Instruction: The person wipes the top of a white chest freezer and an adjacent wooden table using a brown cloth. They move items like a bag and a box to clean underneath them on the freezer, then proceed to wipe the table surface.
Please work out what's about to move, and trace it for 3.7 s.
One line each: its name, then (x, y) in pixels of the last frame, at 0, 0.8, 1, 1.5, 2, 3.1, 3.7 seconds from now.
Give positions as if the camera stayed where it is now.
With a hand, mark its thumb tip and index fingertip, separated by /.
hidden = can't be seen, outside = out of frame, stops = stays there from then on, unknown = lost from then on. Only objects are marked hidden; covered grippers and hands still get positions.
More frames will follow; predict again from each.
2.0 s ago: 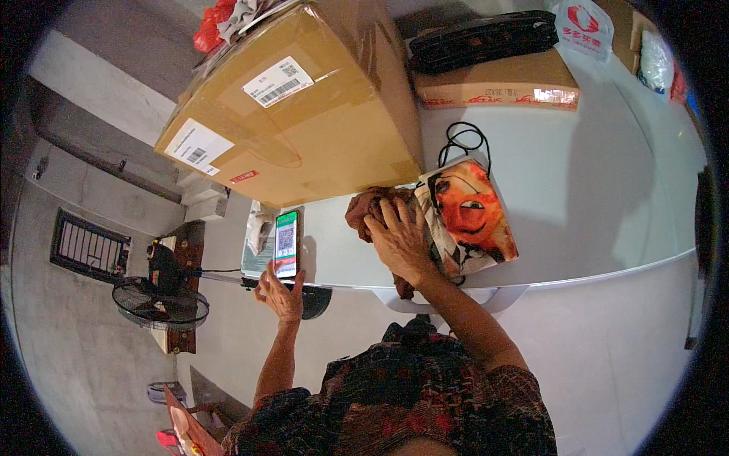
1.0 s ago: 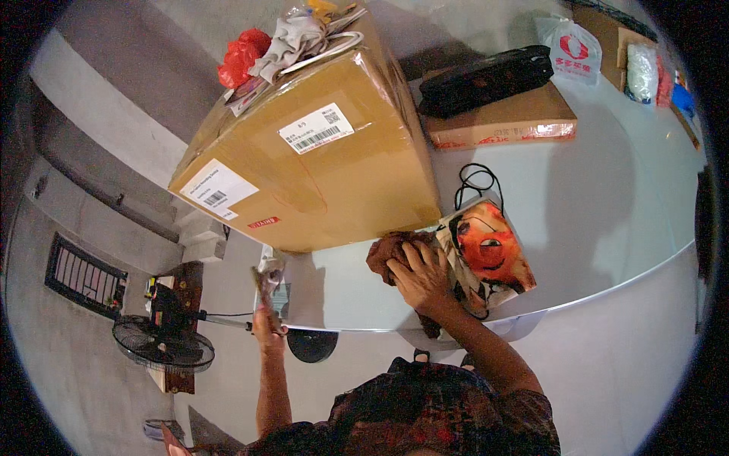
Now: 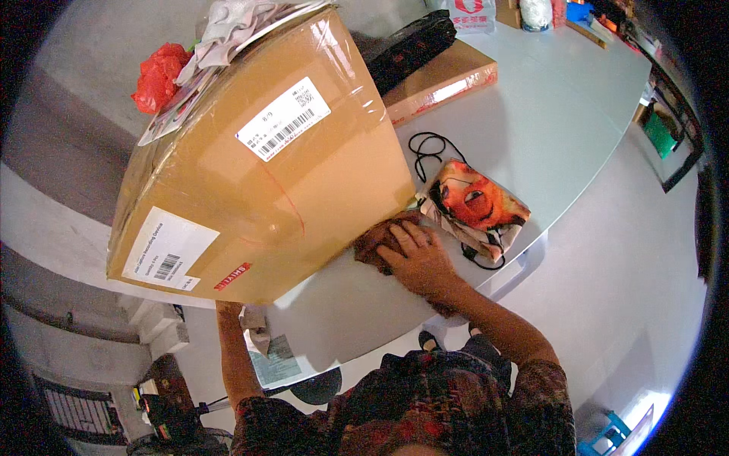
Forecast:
brown cloth: (384, 239) (486, 262) (562, 196) (546, 124) (558, 121) (592, 73) (535, 84)
left hand: (224, 269)/(235, 261) (215, 267)/(211, 267) (202, 287)/(187, 294) (473, 271)/(469, 245) (540, 235)/(529, 201) (573, 208)/(547, 166) (573, 205)/(554, 158)
right hand: (395, 265)/(382, 248) (501, 273)/(495, 259) (565, 200)/(563, 189) (542, 143)/(540, 123) (548, 140)/(547, 122) (587, 81)/(590, 69) (533, 113)/(524, 97)

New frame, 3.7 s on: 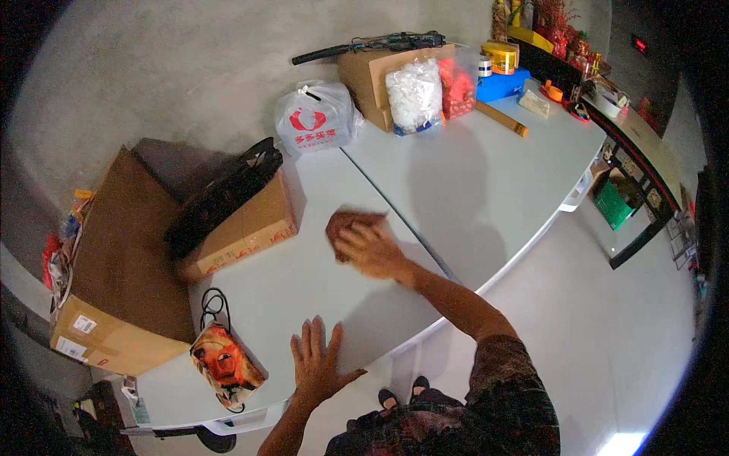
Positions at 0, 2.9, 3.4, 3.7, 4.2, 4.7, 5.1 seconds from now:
brown cloth: (350, 230) (347, 276) (347, 276) (347, 276) (320, 280) (231, 283) (244, 314)
orange printed pouch with black cord: (227, 366) (227, 366) (227, 366) (227, 366) (218, 368) (215, 369) (211, 367)
right hand: (351, 261)/(340, 243) (525, 351)/(548, 334) (439, 313)/(419, 283) unknown

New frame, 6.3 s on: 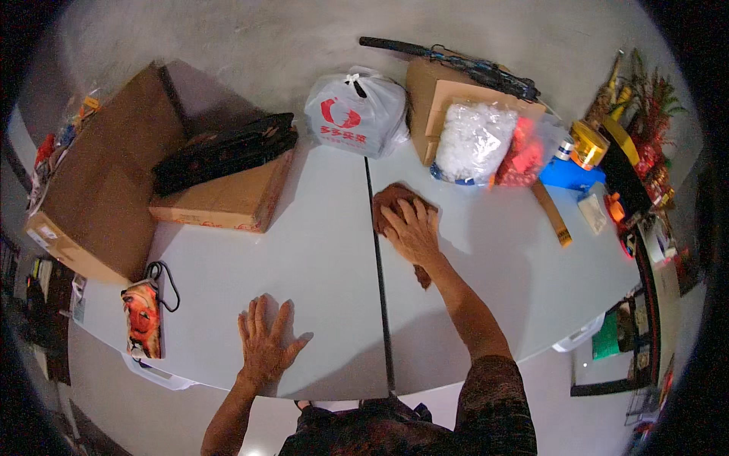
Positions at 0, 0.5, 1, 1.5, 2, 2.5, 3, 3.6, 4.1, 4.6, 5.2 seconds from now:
brown cloth: (399, 207) (395, 170) (520, 235) (398, 254) (490, 311) (561, 284) (518, 213) (461, 210) (392, 294) (527, 311) (570, 238)
clear bag of white stuffing: (473, 144) (473, 144) (473, 144) (473, 144) (473, 144) (473, 144) (473, 144) (457, 144) (450, 145) stops
left hand: (307, 341)/(287, 306) (306, 344)/(285, 309) (305, 337)/(286, 303) (307, 326)/(289, 296) (300, 322)/(285, 291) (287, 325)/(277, 297) (390, 386)/(379, 348) (413, 379)/(398, 346) (412, 371)/(383, 331) (401, 366)/(393, 334) (446, 369)/(445, 340)
right hand: (389, 231)/(385, 210) (384, 182)/(386, 165) (499, 234)/(511, 219) (380, 279)/(382, 255) (468, 327)/(477, 307) (540, 288)/(556, 273) (500, 225)/(508, 207) (439, 216)/(454, 200) (382, 334)/(379, 308) (506, 329)/(517, 311) (556, 252)/(561, 234)

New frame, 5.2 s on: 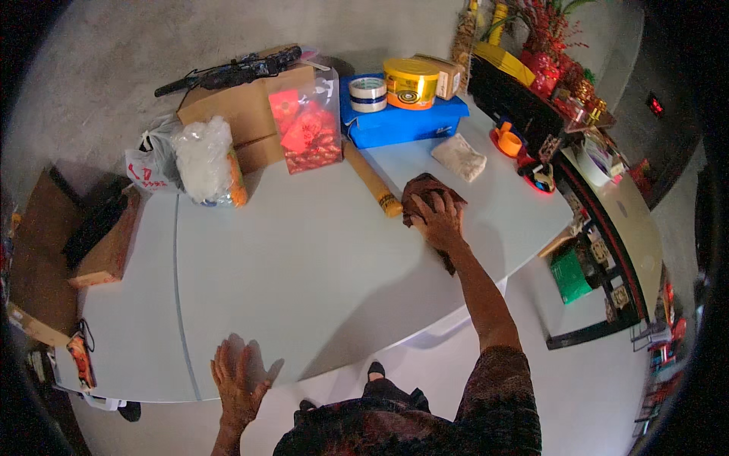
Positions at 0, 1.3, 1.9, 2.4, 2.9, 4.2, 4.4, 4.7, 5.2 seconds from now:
brown cloth: (429, 198) (386, 286) (343, 195) (270, 225) (303, 301) (513, 211) (486, 238) (480, 240) (483, 170)
left hand: (268, 378)/(248, 350) (292, 362)/(263, 337) (293, 370)/(261, 345) (290, 371)/(250, 338) (269, 347)/(247, 319) (382, 305)/(378, 264) (385, 301)/(381, 262) (383, 304)/(379, 264) (423, 277)/(420, 235)
right hand: (414, 221)/(415, 198) (383, 318)/(369, 292) (329, 211)/(333, 190) (255, 256)/(254, 231) (289, 334)/(283, 311) (499, 223)/(503, 206) (472, 260)/(471, 239) (470, 261)/(468, 239) (473, 182)/(473, 166)

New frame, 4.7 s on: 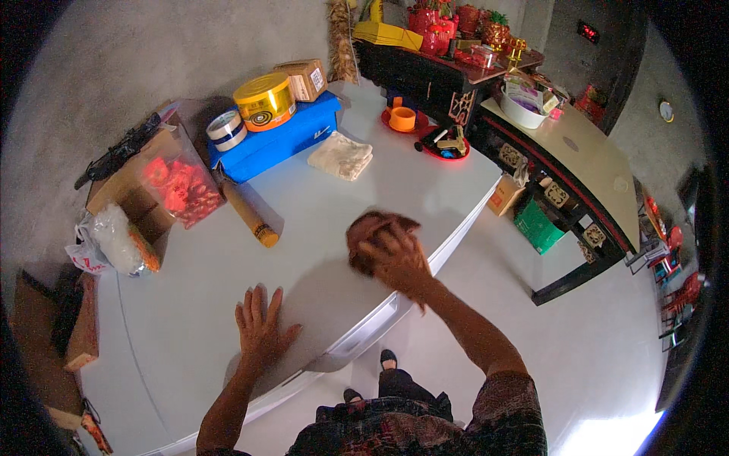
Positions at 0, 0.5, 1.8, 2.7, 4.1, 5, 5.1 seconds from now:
brown cloth: (379, 239) (381, 157) (281, 196) (433, 188) (464, 188) (391, 226) (357, 254)
left hand: (296, 330)/(276, 294) (320, 296)/(303, 257) (280, 281)/(251, 261) (284, 271)/(256, 252) (271, 274)/(251, 251) (276, 297)/(249, 278) (266, 323)/(239, 304)
right hand: (376, 264)/(362, 243) (372, 174)/(369, 157) (278, 219)/(267, 201) (418, 204)/(418, 183) (452, 202)/(457, 182) (383, 254)/(373, 231) (354, 285)/(338, 263)

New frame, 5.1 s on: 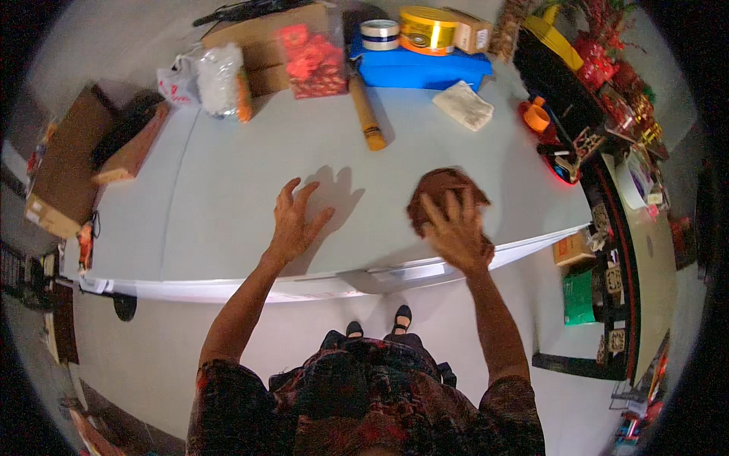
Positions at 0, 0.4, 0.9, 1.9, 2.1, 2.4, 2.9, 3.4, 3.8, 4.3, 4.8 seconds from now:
brown cloth: (445, 202) (276, 256) (404, 246) (553, 215) (569, 234) (546, 246) (480, 266) (430, 267) (356, 223) (353, 218) (206, 219)
left hand: (328, 214)/(314, 183) (255, 257)/(242, 234) (293, 263)/(280, 232) (427, 269)/(430, 224) (432, 270)/(430, 226) (434, 269)/(433, 224) (449, 273)/(447, 225) (419, 270)/(414, 250) (347, 210)/(316, 187) (389, 221)/(362, 192) (225, 209)/(203, 198)
right hand: (425, 228)/(425, 199) (275, 288)/(263, 280) (409, 275)/(402, 268) (554, 216)/(567, 214) (575, 230)/(578, 231) (542, 241)/(553, 247) (468, 264)/(495, 251) (445, 272)/(436, 251) (414, 228)/(417, 213) (417, 226)/(414, 198) (422, 229)/(420, 203)

